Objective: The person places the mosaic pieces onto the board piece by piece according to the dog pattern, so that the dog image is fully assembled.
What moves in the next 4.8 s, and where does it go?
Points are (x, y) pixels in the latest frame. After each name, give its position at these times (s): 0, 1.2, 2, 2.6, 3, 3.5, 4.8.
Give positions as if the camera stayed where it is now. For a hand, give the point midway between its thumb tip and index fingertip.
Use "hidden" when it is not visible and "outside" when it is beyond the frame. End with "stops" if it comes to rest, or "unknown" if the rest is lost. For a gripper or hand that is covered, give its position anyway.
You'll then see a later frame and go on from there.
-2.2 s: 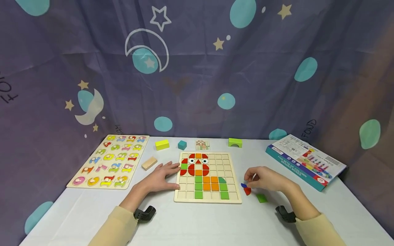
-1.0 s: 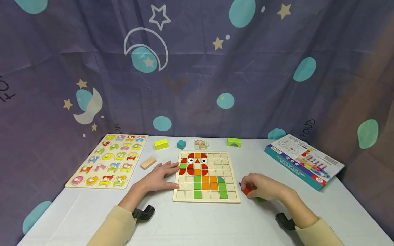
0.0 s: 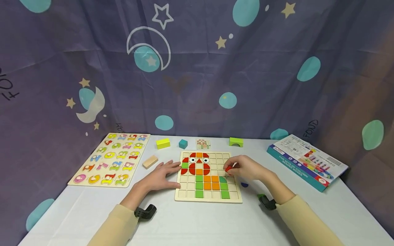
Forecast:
red quarter-circle mosaic piece: (228, 168) (214, 158) stops
right hand: (232, 172) (218, 158) (218, 160) (227, 160) (240, 167) (254, 185) (262, 193)

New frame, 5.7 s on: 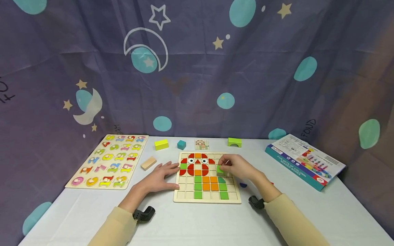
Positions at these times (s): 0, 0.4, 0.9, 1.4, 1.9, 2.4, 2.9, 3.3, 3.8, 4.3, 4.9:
green square mosaic piece: (220, 169) (214, 166) stops
red quarter-circle mosaic piece: (272, 183) (272, 183) (272, 183) (272, 183) (272, 183) (272, 183) (272, 183) (270, 185) (270, 186) (269, 185) (248, 175)
right hand: (225, 169) (219, 164) (217, 165) (218, 165) (232, 164) (253, 171) (270, 180) (274, 186) (274, 188) (273, 187) (252, 176)

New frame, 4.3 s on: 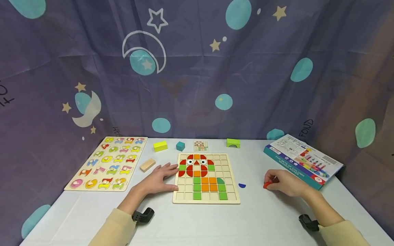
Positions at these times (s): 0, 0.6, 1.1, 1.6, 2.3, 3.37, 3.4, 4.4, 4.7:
red quarter-circle mosaic piece: (267, 184) (246, 175) (231, 170) (216, 171) (211, 173) stops
right hand: (271, 187) (250, 177) (235, 169) (221, 169) (218, 173) (219, 172) (220, 172) (246, 186) (246, 188)

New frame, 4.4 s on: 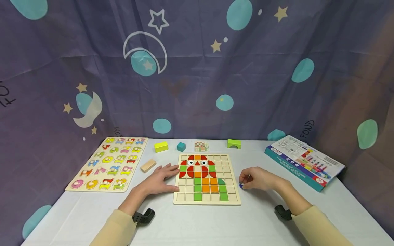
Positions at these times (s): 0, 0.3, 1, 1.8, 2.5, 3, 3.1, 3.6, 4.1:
blue semicircle mosaic piece: (241, 186) (242, 186) (241, 185) (229, 181) stops
right hand: (247, 187) (247, 189) (246, 187) (234, 184) (234, 183) (234, 184) (234, 184) (234, 184) (235, 181)

